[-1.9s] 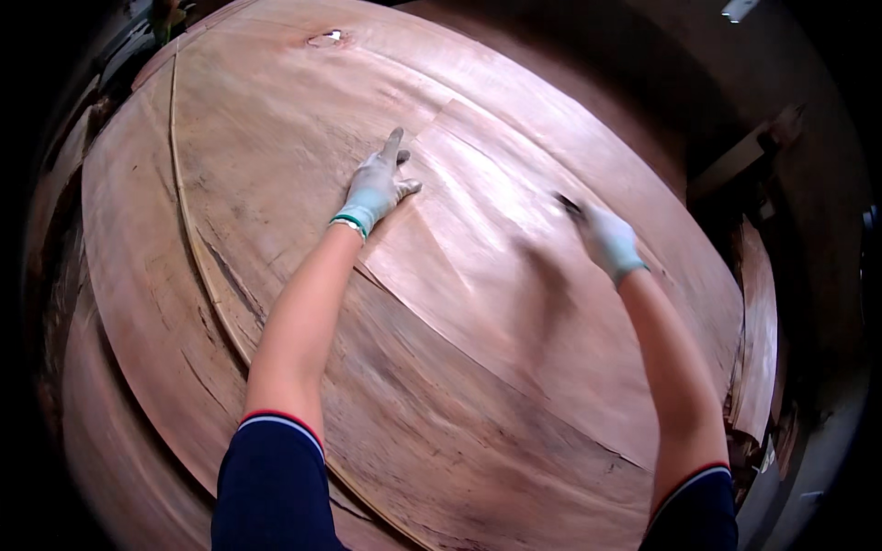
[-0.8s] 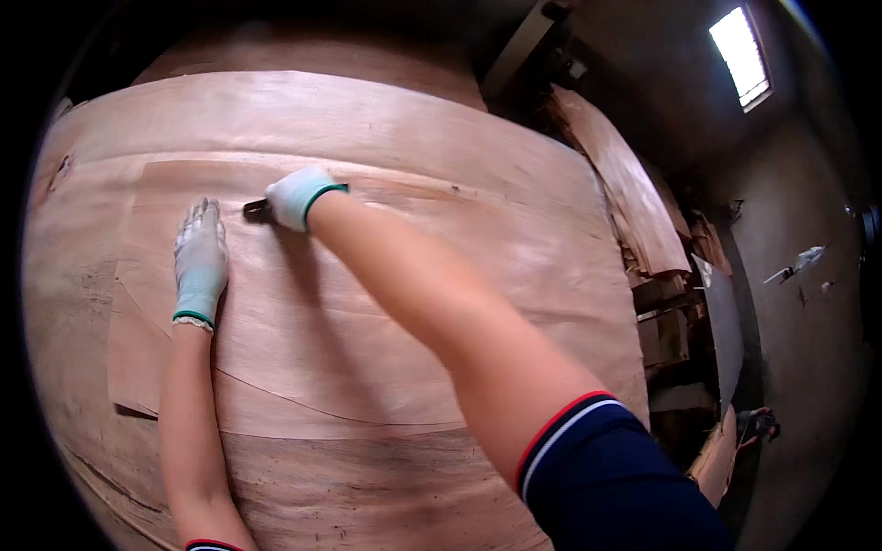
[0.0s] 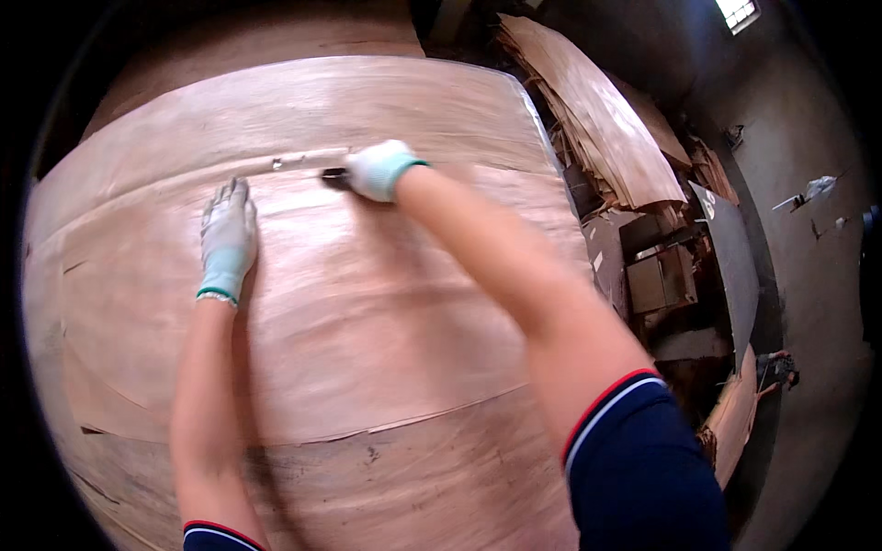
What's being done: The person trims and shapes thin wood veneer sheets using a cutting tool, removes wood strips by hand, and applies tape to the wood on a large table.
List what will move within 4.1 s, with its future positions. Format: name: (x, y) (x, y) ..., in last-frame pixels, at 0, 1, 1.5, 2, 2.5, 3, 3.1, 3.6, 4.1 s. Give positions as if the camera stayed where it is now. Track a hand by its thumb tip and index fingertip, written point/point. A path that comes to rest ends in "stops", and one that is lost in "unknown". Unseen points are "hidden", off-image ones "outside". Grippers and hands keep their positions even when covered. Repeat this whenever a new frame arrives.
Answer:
black utility knife: (336, 178) (392, 243) (386, 245) (378, 242) (180, 414) (178, 395) (172, 396) (207, 550) outside
long narrow veneer strip: (324, 168) (250, 186) (181, 181) hidden outside outside outside outside outside
wedge-shaped veneer offcut: (131, 406) (131, 406) (131, 406) (131, 406) (116, 384) (117, 371) (112, 373) (117, 515) outside
left hand: (248, 205)/(239, 183) (261, 176)/(259, 174) (193, 174)/(198, 171) unknown
right hand: (354, 177)/(360, 175) (406, 251)/(404, 233) (399, 257)/(395, 240) (387, 245)/(387, 232) (180, 400)/(179, 392) (188, 392)/(183, 381) (177, 386)/(171, 380) (210, 546)/(196, 544) outside

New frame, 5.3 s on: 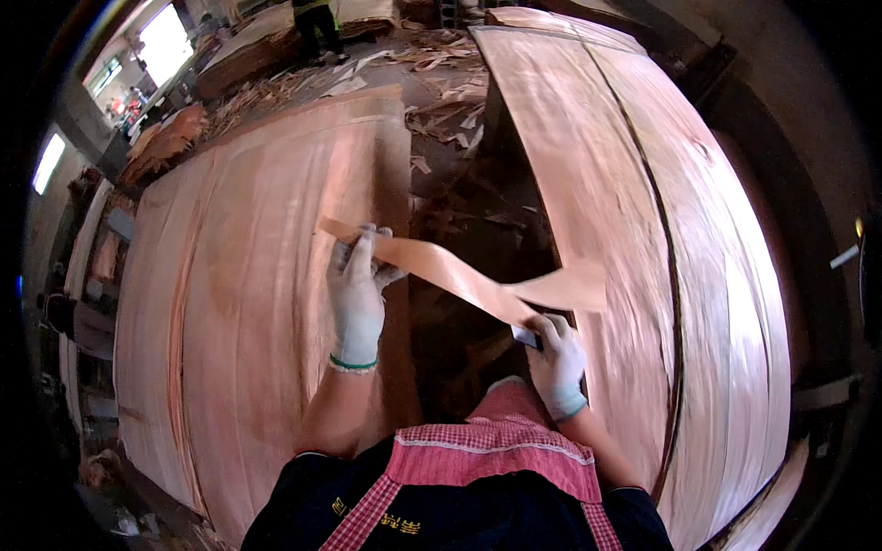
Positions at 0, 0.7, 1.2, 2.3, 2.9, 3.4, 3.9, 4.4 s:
black utility knife: (526, 336) (588, 143) (603, 119) (611, 129) (622, 146) (578, 115) (569, 127) (682, 243)
long narrow veneer strip: (322, 269) (428, 58) hidden hidden hidden hidden hidden hidden
wedge-shaped veneer offcut: (462, 280) (550, 122) (583, 104) (588, 102) (588, 109) (583, 99) (534, 112) (480, 75)
left hand: (364, 236)/(371, 225) (472, 54)/(475, 50) (568, 85)/(567, 90) (578, 110)/(581, 100) (577, 109)/(582, 100) (583, 106)/(591, 109) (532, 74)/(536, 74) (470, 83)/(472, 78)
right hand: (527, 337)/(533, 323) (587, 144)/(591, 146) (602, 119)/(604, 123) (609, 128)/(610, 130) (613, 145)/(620, 146) (581, 117)/(584, 117) (565, 127)/(575, 127) (694, 230)/(687, 236)

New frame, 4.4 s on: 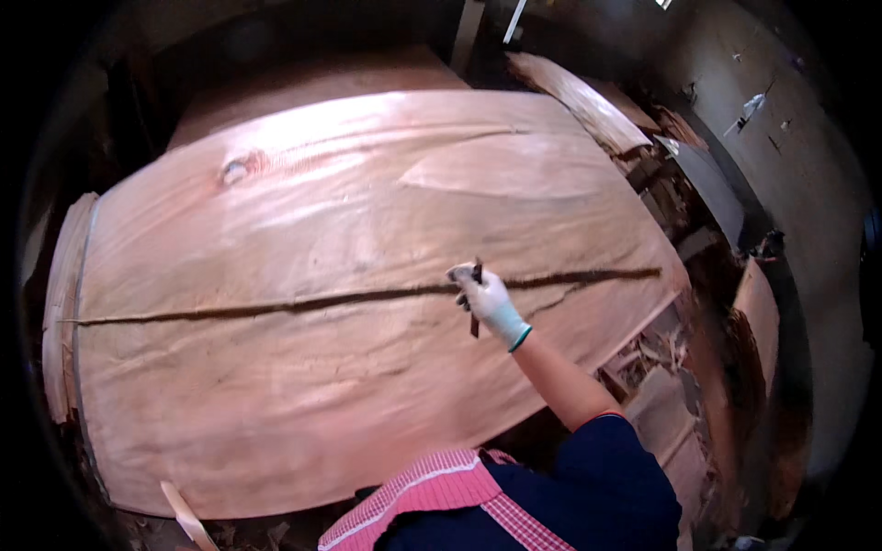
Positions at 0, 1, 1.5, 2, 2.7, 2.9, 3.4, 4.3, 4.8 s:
black utility knife: (475, 292) (498, 110) (491, 287) (479, 281) (446, 266) (300, 359) (147, 528) (252, 417) (268, 398)
white tape strip: (514, 21) (511, 31) (503, 153) (537, 204) (364, 408) (209, 529) (130, 528) (214, 459) (230, 450)
left hand: (222, 545)/(207, 539) (354, 229)/(347, 208) (524, 72)/(519, 75) (547, 41)/(539, 59) (409, 311)/(379, 274) (228, 374)/(233, 373) unknown
right hand: (458, 270)/(452, 275) (481, 79)/(487, 87) (468, 262)/(470, 268) (511, 305)/(504, 298) (416, 268)/(413, 255) (280, 364)/(276, 344) (150, 535)/(136, 525) (234, 413)/(239, 415) (245, 385)/(253, 390)

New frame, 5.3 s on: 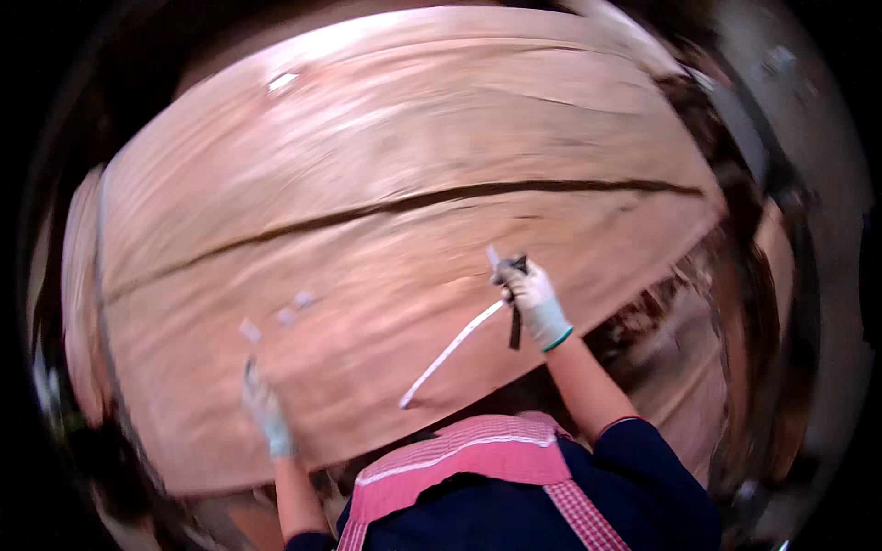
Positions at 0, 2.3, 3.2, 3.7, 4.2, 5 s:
black utility knife: (517, 296) (812, 220) (738, 107) (701, 68) (663, 42) (666, 110)
white tape strip: (459, 339) (803, 221) (740, 122) (703, 80) (662, 44) (661, 96)
left hand: (260, 374)/(250, 359) (726, 204)/(723, 201) (682, 128)/(677, 130) (650, 122)/(649, 127) (653, 135)/(654, 139) (671, 118)/(679, 123)
right hand: (502, 264)/(498, 270) (810, 216)/(812, 211) (737, 106)/(735, 104) (699, 67)/(695, 66) (662, 43)/(661, 43) (668, 110)/(663, 110)

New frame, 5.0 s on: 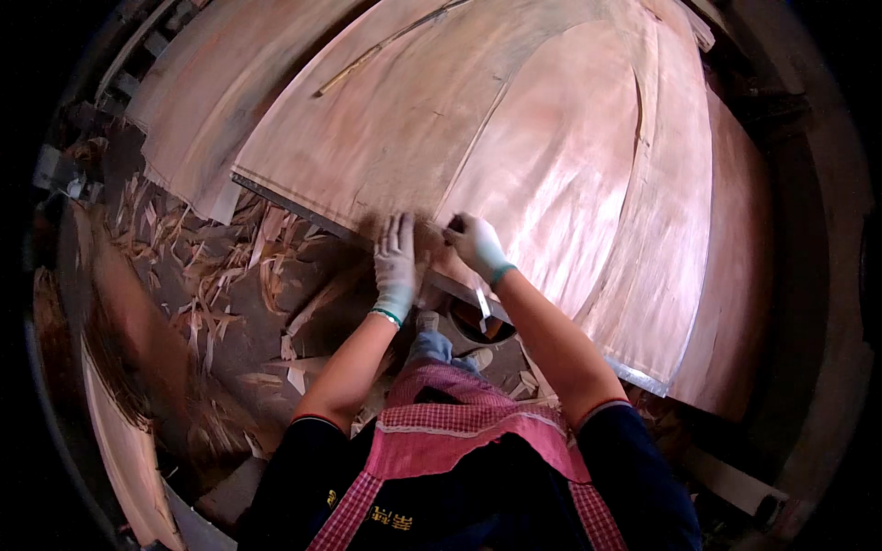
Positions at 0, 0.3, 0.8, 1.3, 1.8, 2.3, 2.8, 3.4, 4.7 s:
black utility knife: (456, 227) (460, 243) (605, 324) (595, 327) (661, 229) (638, 211) (646, 251) (734, 366) (773, 274)
white tape strip: (477, 292) (474, 291) (589, 315) (580, 340) (650, 285) (634, 266) (631, 275) (725, 346) (772, 273)
left hand: (425, 251)/(410, 216) (413, 255)/(433, 233) (527, 286)/(536, 268) (568, 327)/(578, 305) (589, 202)/(589, 181) (618, 198)/(620, 187) (627, 249)/(634, 237) (619, 229)/(622, 216) (777, 274)/(773, 268)
right hand: (451, 231)/(458, 231) (454, 246)/(460, 242) (594, 323)/(594, 322) (582, 332)/(582, 329) (653, 228)/(653, 228) (635, 212)/(635, 216) (640, 250)/(640, 250) (747, 359)/(743, 360) (772, 279)/(774, 270)

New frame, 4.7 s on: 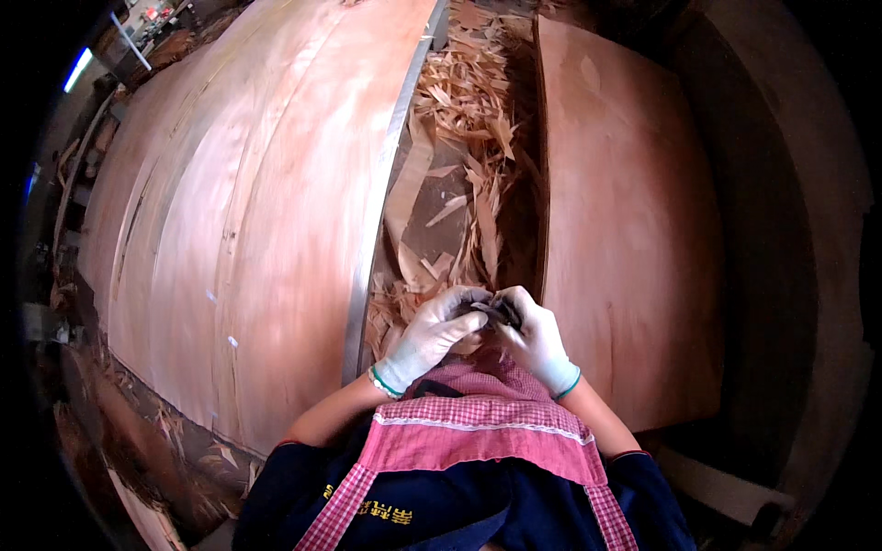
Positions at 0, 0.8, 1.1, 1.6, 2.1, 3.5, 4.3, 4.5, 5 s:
black utility knife: (499, 311) (401, 106) (334, 89) (297, 82) (288, 59) (228, 141) (242, 116) (244, 111) (253, 96)
white tape strip: (482, 314) (361, 114) (303, 98) (267, 88) (284, 66) hidden hidden hidden hidden
left hand: (480, 319)/(488, 301) (335, 115)/(336, 115) (285, 99)/(284, 102) (250, 87)/(244, 87) (267, 93)/(256, 93) (190, 201)/(181, 207) (183, 206)/(175, 208) (185, 206)/(178, 208) (211, 153)/(202, 151)
right hand: (497, 322)/(500, 300) (391, 112)/(396, 115) (326, 93)/(333, 96) (278, 88)/(282, 89) (285, 68)/(290, 68) (228, 149)/(232, 146) (180, 204)/(182, 205) (181, 177)/(184, 176) (241, 110)/(248, 107)

